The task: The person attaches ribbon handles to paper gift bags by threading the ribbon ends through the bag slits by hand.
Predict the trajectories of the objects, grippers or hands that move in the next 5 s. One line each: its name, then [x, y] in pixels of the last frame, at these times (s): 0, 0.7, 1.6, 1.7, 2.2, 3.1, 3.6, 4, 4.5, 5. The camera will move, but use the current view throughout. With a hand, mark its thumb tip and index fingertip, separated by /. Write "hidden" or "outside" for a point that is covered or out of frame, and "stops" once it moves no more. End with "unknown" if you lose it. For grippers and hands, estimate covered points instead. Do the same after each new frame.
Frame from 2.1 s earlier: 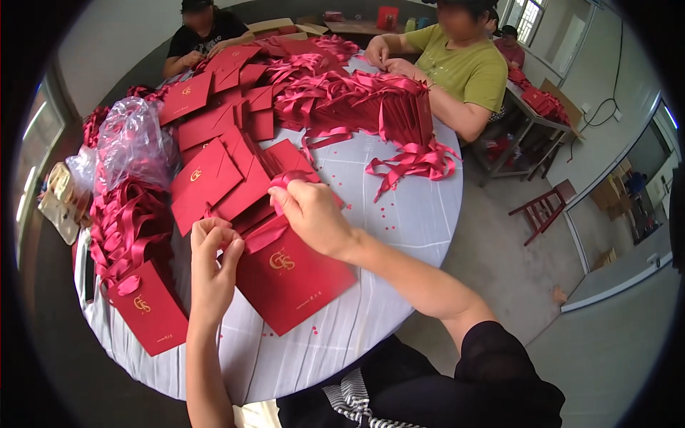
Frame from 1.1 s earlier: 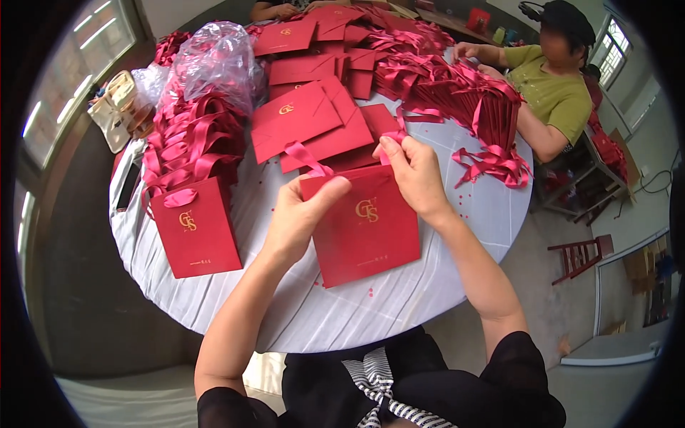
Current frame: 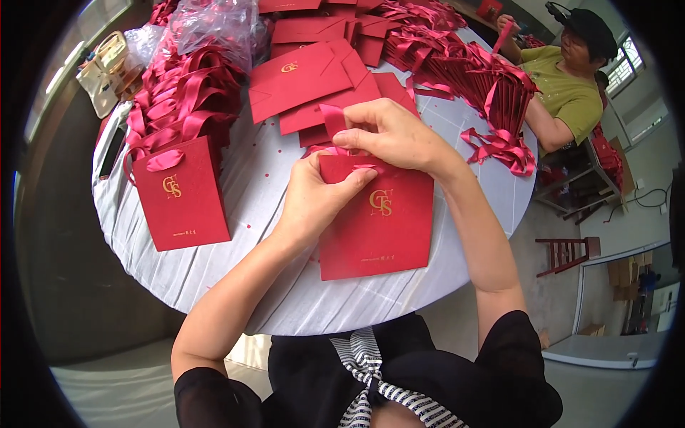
red paper gift bag with gold logo: [377, 217] [408, 212] [437, 185] [413, 210] [538, 333] [140, 302] [187, 214] [184, 196] [180, 174] [189, 173]
pink satin ribbon: [336, 126] [323, 134] [347, 135] [325, 143] [415, 97] [141, 190] [165, 148] stops
left hand: [371, 173]/[366, 169] [364, 166]/[360, 167] [295, 119]/[305, 110] [251, 112]/[269, 106] [156, 110]/[246, 119] [54, 185]/[84, 151] [167, 188]/[138, 162] [155, 173]/[126, 151] [164, 159]/[137, 128] [160, 170]/[127, 144]
right hand: [336, 140]/[358, 142] [335, 138]/[347, 139] [358, 114]/[351, 124] [339, 123]/[336, 133] [387, 94]/[369, 108] [156, 80]/[158, 98] [204, 188]/[226, 163] [195, 180]/[218, 154] [195, 163]/[216, 134] [211, 180]/[238, 136]

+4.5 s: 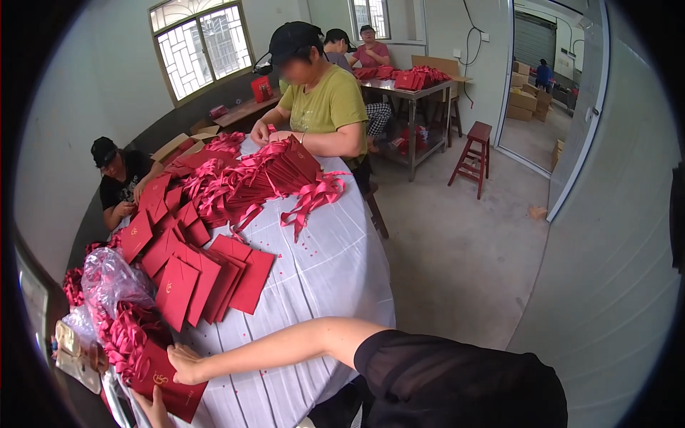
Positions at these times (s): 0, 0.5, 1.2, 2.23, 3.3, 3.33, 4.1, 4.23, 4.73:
red paper gift bag with gold logo: [175, 291] [175, 291] [175, 291] [234, 312] [255, 337] [253, 335] [220, 327] [213, 332] [217, 301]
pink satin ribbon: hidden hidden [310, 205] [292, 222] [278, 258] [279, 256] [278, 262] [274, 267] [208, 278]
left hand: [157, 384]/[128, 377] [162, 395]/[131, 392] [182, 334]/[168, 305] [216, 327]/[189, 300] [221, 334]/[209, 328] [219, 335]/[207, 329] [207, 341]/[201, 327] [205, 342]/[199, 329] [197, 317]/[193, 312]
right hand: [178, 378]/[173, 352] [192, 378]/[185, 344] [313, 221]/[303, 219] [302, 234]/[293, 232] [220, 310]/[219, 306] [221, 311]/[219, 307] [227, 328]/[220, 321] [224, 329]/[218, 322] [219, 290]/[210, 286]

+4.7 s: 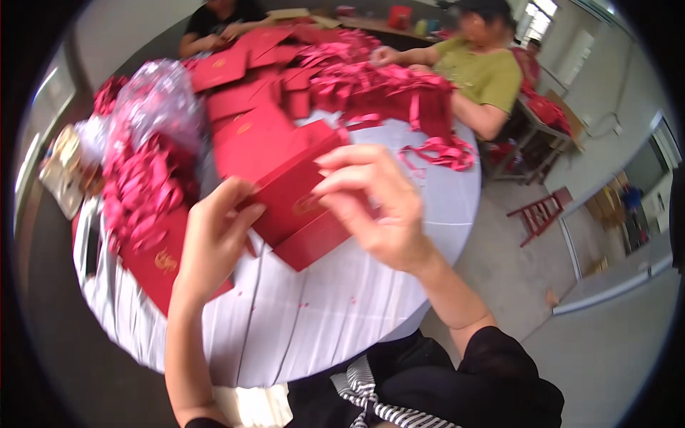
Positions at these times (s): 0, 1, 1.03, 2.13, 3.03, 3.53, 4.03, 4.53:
red paper gift bag with gold logo: [303, 203] [313, 201] [311, 202] [317, 194] [316, 239] [314, 245] [317, 229] [302, 233]
pink satin ribbon: [326, 174] [329, 214] [329, 215] [351, 219] [329, 261] [329, 257] [309, 243] [308, 241]
left hand: [258, 207]/[256, 198] [268, 222]/[275, 209] [269, 224]/[275, 210] [281, 235]/[287, 211] [272, 240]/[265, 212] [296, 249]/[279, 231] [295, 248]/[296, 224] [290, 238]/[285, 225]
right hand: [329, 197]/[328, 187] [292, 213]/[293, 209] [293, 215]/[293, 212] [299, 227]/[299, 221] [293, 217]/[295, 214] [283, 210]/[287, 212] [230, 154]/[236, 167] [299, 191]/[302, 183]

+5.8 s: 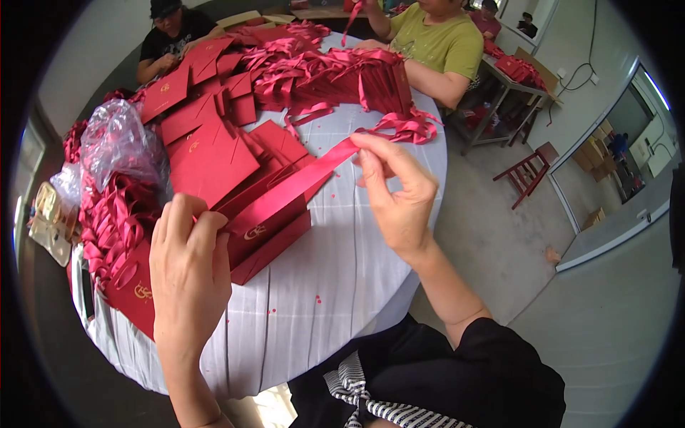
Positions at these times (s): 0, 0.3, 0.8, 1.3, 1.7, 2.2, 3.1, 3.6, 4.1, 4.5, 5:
red paper gift bag with gold logo: [263, 229] [263, 226] [264, 223] [258, 222] [259, 221] [273, 197] [279, 213] [290, 220] [287, 224] [296, 229] [295, 229]
pink satin ribbon: [294, 186] [299, 174] [310, 228] [285, 236] [255, 229] [296, 245] [301, 232] [309, 227] [288, 233] [278, 225] [289, 166]
left hand: [213, 238]/[215, 224] [222, 223]/[226, 206] [245, 195]/[244, 193] [238, 184]/[241, 174] [242, 182]/[248, 172] [261, 194]/[264, 172] [267, 198]/[259, 178] [271, 201]/[268, 180] [261, 199]/[257, 185] [263, 208]/[261, 195] [282, 229]/[263, 202]
right hand: [362, 155]/[358, 139] [378, 144]/[361, 130] [369, 147]/[340, 133] [284, 193]/[290, 195] [280, 188]/[290, 191] [287, 189]/[298, 191] [290, 167]/[298, 161] [279, 187]/[278, 179] [260, 182]/[263, 177] [256, 133]/[254, 133] [286, 174]/[261, 180]

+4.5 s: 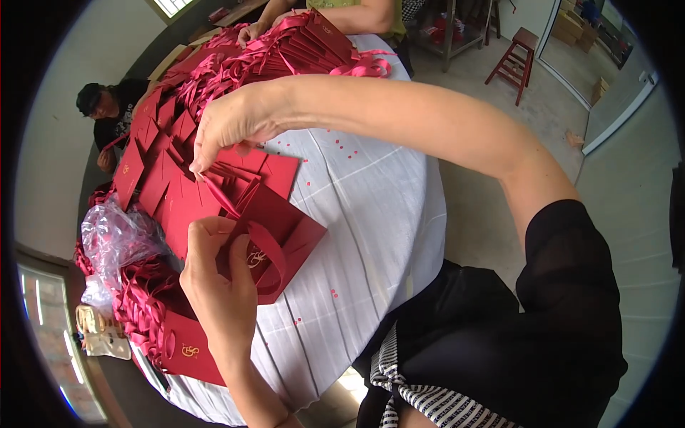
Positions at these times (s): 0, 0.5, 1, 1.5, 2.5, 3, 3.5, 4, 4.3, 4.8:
red paper gift bag with gold logo: [273, 244] [270, 245] [268, 243] [267, 240] [262, 236] [254, 253] [268, 255] [276, 261] [277, 265] [289, 270]
pink satin ribbon: [265, 241] [233, 192] [217, 201] [223, 184] [210, 187] [246, 250] [261, 245] [267, 253] [263, 250] [260, 245]
left hand: [234, 239]/[224, 231] [259, 250]/[229, 236] [244, 243]/[227, 232] [244, 243]/[229, 230] [244, 238]/[206, 213] [168, 262]/[163, 260] [198, 246]/[213, 226] [216, 251]/[218, 222] [211, 239]/[211, 248] [205, 255]/[206, 258]
right hand: [199, 174]/[201, 171] [230, 203]/[219, 217] [207, 210]/[226, 213] [221, 201]/[240, 213] [237, 197]/[242, 183] [226, 199]/[229, 197] [236, 192]/[246, 195] [242, 199]/[247, 201] [243, 213]/[241, 203] [251, 199]/[260, 195]

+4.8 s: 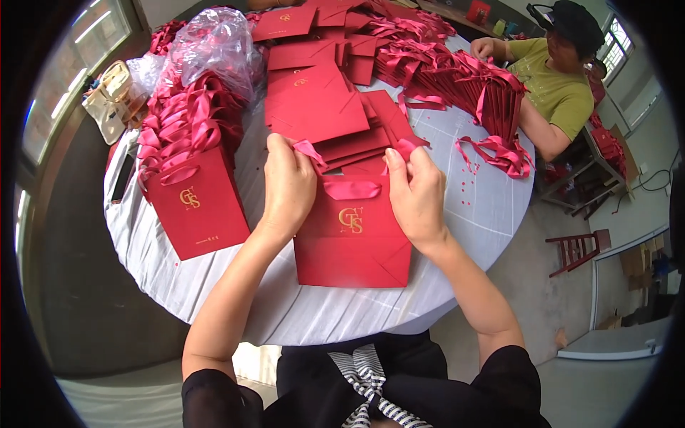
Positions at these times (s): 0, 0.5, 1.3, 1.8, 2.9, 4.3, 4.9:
red paper gift bag with gold logo: [352, 229] [353, 239] [353, 253] [353, 251] [345, 191] [369, 224] [350, 215]
pink satin ribbon: [352, 189] [348, 195] [373, 181] [367, 199] [360, 104] [327, 174] [368, 177]
left hand: [297, 146]/[293, 149] [309, 153]/[307, 172] [398, 286]/[394, 215] [397, 301]/[397, 219] [292, 215]/[272, 138] [320, 209]/[334, 197] [281, 202]/[285, 195]
right hand: [390, 154]/[395, 159] [373, 162]/[382, 170] [371, 169]/[387, 178] [369, 163]/[383, 170] [382, 152]/[379, 127] [386, 134]/[377, 109] [420, 154]/[417, 146]

